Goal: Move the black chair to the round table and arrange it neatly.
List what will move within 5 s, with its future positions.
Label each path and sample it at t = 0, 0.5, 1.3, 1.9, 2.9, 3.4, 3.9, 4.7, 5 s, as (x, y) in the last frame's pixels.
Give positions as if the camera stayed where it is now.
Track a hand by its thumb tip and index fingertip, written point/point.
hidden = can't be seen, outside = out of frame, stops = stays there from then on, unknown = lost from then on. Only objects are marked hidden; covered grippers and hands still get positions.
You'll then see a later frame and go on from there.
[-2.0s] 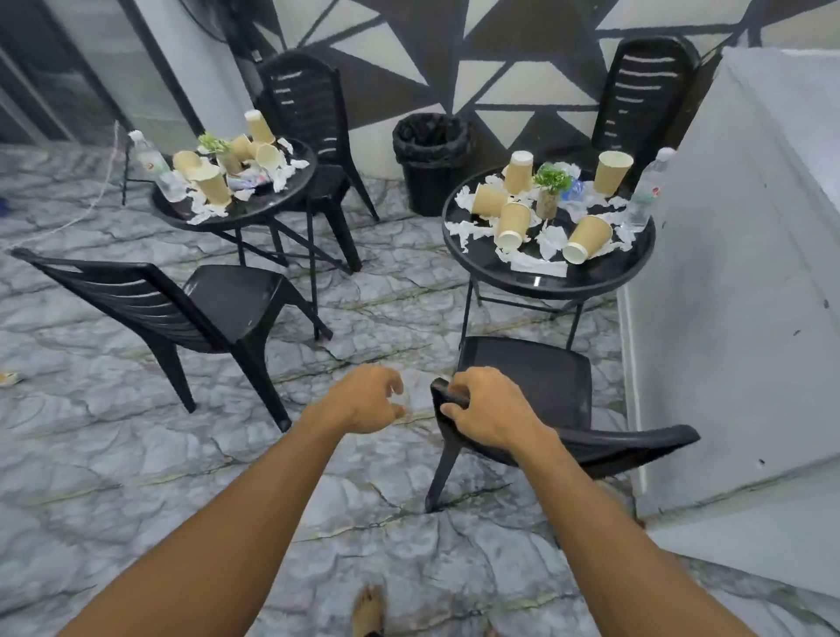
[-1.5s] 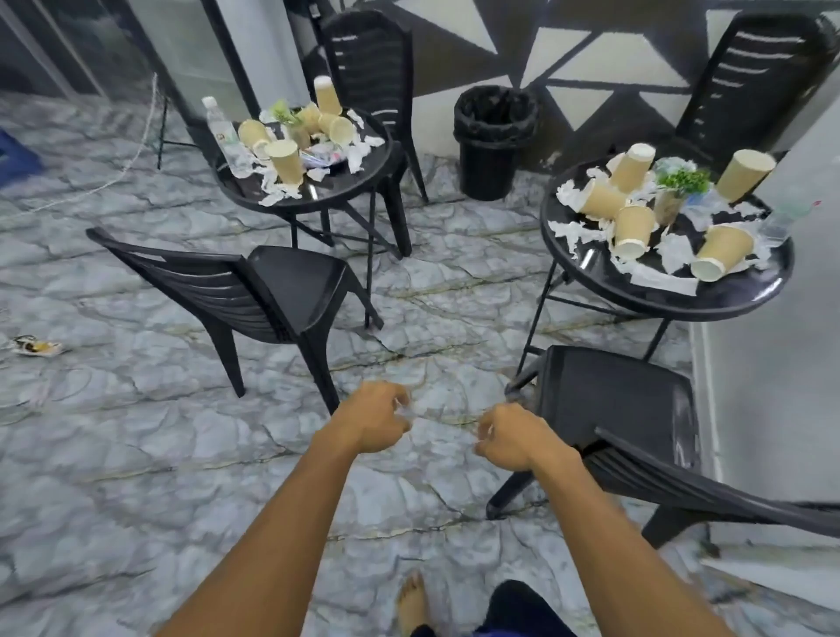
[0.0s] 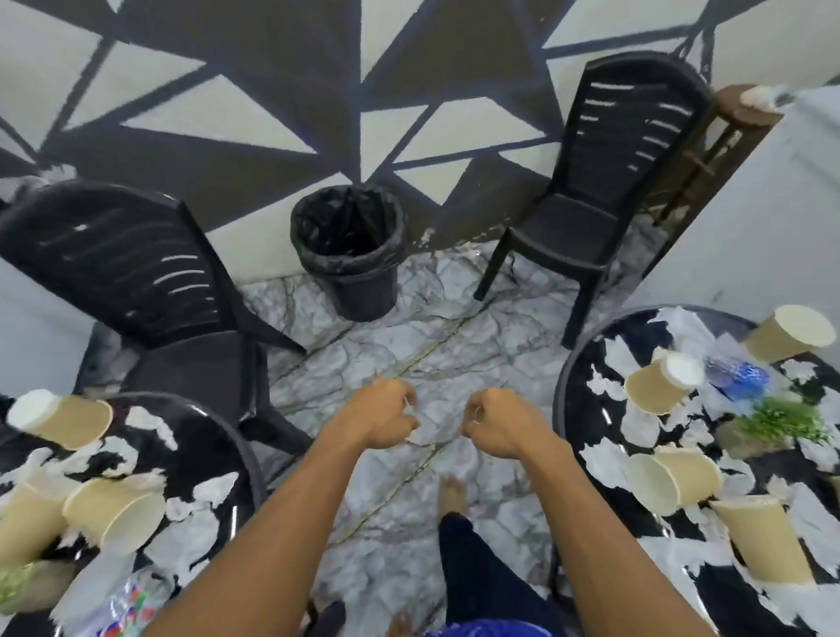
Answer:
black plastic chair: (597, 190) (597, 190) (597, 190) (597, 190) (577, 216) (580, 240) (583, 280) (612, 279) (583, 290)
left hand: (416, 421)/(413, 403) (430, 238)/(427, 234) (515, 97)/(515, 101) (588, 47)/(596, 49) (659, 75)/(695, 65) (650, 96)/(675, 82) (651, 136)/(686, 129) (714, 141)/(747, 133) (694, 149)/(734, 158)
right hand: (460, 427)/(468, 419) (478, 239)/(483, 242) (544, 119)/(547, 125) (610, 40)/(630, 59) (651, 67)/(665, 66) (638, 88)/(645, 83) (645, 160)/(654, 163) (685, 155)/(689, 169) (651, 148)/(634, 163)

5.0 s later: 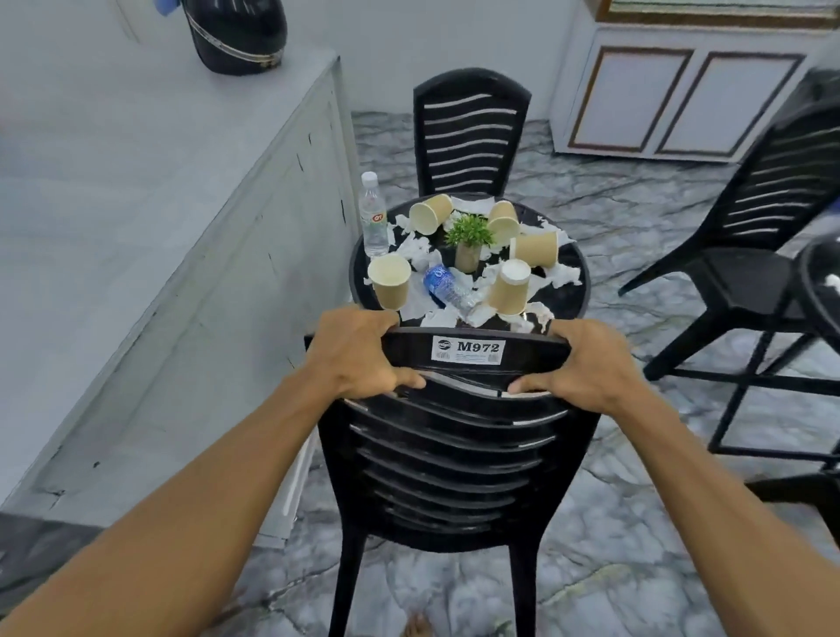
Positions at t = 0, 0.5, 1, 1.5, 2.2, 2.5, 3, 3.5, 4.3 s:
black plastic chair: (449, 466) (472, 455) (452, 422) (455, 407) (449, 506) (446, 540) (448, 500) (451, 468) (452, 480)
left hand: (429, 381)/(390, 348) (472, 380)/(439, 349) (440, 359)/(416, 328) (443, 342)/(419, 308) (408, 571)/(364, 554) outside (377, 580)/(371, 573) (398, 524)/(383, 515) (449, 560)/(422, 543)
right hand: (509, 391)/(559, 364) (552, 389)/(580, 357) (517, 362)/(544, 346) (518, 341)/(539, 314) (513, 585)/(549, 575) outside (536, 603)/(566, 594) (534, 547)/(550, 534) (520, 563)/(540, 557)

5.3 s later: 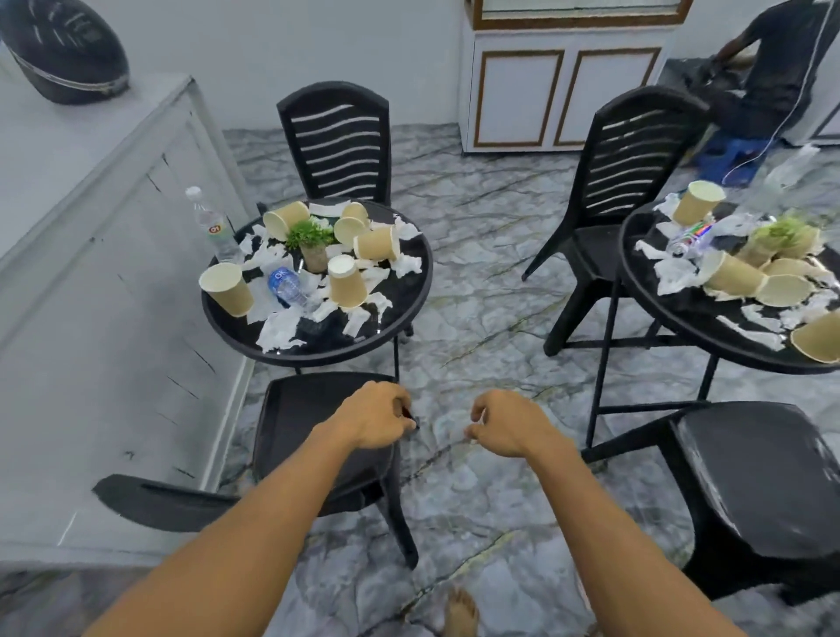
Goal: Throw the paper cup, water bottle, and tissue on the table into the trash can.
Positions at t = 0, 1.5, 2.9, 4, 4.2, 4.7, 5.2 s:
brown paper cup: (346, 281) (352, 277) outside outside outside hidden hidden
brown paper cup: (377, 244) (367, 238) outside outside outside hidden hidden
left hand: (415, 423)/(409, 408) (360, 261)/(331, 250) outside outside outside outside (414, 459)/(376, 481)
right hand: (464, 427)/(475, 420) (379, 251)/(363, 230) outside outside outside outside (404, 411)/(367, 419)

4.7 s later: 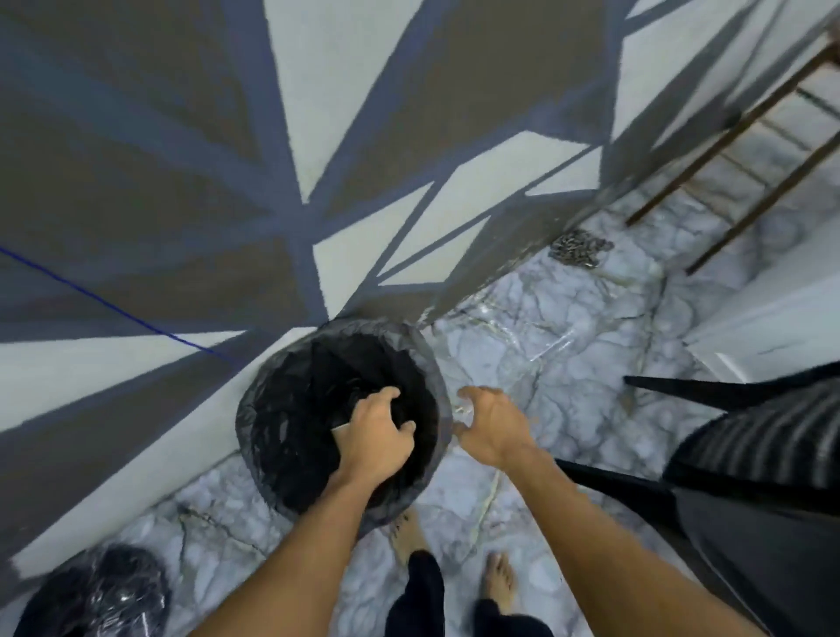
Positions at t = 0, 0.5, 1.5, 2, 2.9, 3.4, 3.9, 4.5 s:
brown paper cup: outside outside outside outside outside (831, 500) (438, 395) (386, 411)
blue-label water bottle: outside outside outside outside outside (788, 532) (369, 398) (345, 409)
left hand: (414, 420)/(398, 389) outside outside outside outside outside/(831, 597) (408, 435)/(346, 408) (363, 423)/(340, 415)
right hand: (453, 423)/(458, 396) outside outside outside unknown

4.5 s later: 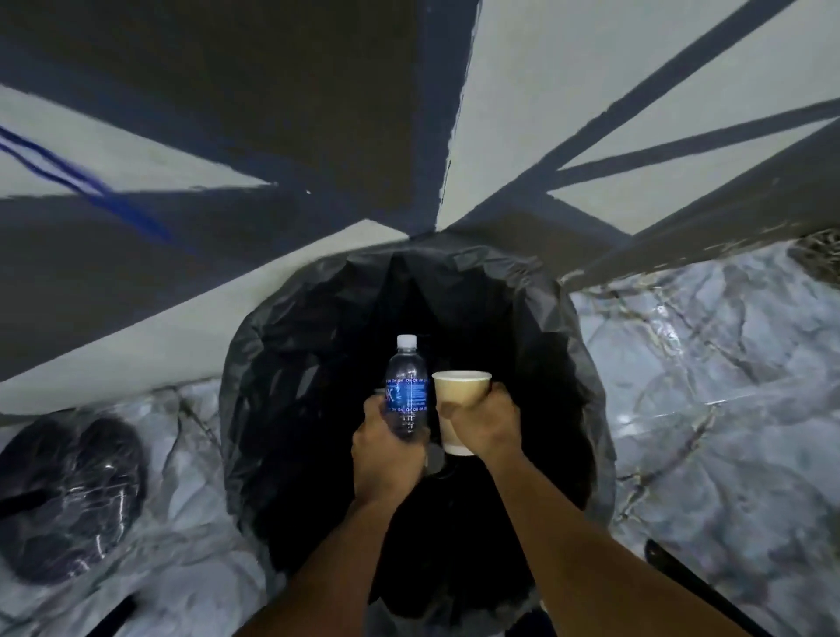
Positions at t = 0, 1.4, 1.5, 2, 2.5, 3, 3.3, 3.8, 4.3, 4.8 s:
blue-label water bottle: (406, 390) (423, 400) stops

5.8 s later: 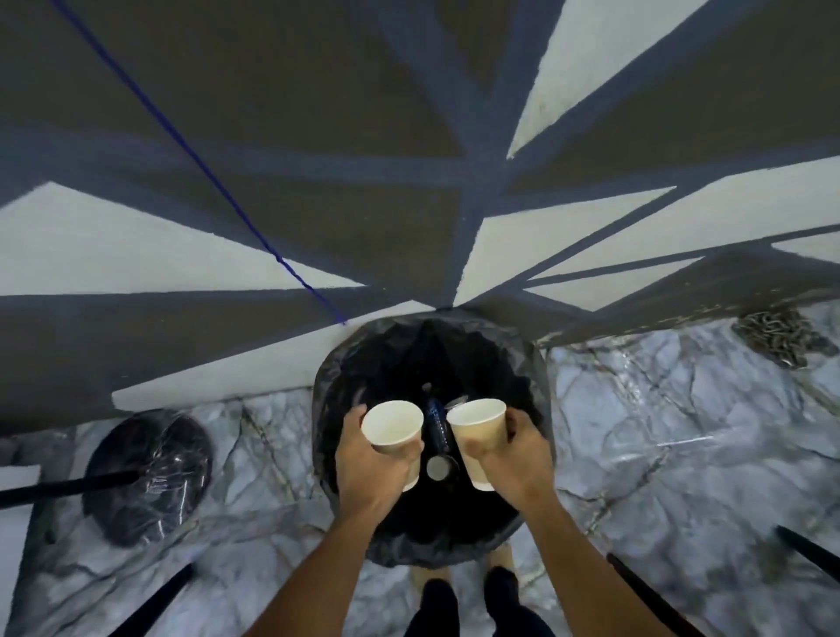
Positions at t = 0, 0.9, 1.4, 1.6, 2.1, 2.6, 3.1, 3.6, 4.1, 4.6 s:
brown paper cup: (479, 436) (458, 433) hidden hidden hidden hidden hidden hidden hidden hidden
brown paper cup: (395, 435) (410, 422) hidden hidden hidden hidden hidden hidden hidden hidden
left hand: (420, 441)/(364, 403) (426, 442)/(415, 411) (484, 440)/(485, 390) (605, 471)/(614, 395) unknown
right hand: (463, 441)/(499, 411) (452, 444)/(468, 439) (532, 470)/(547, 429) (691, 531)/(714, 478) unknown

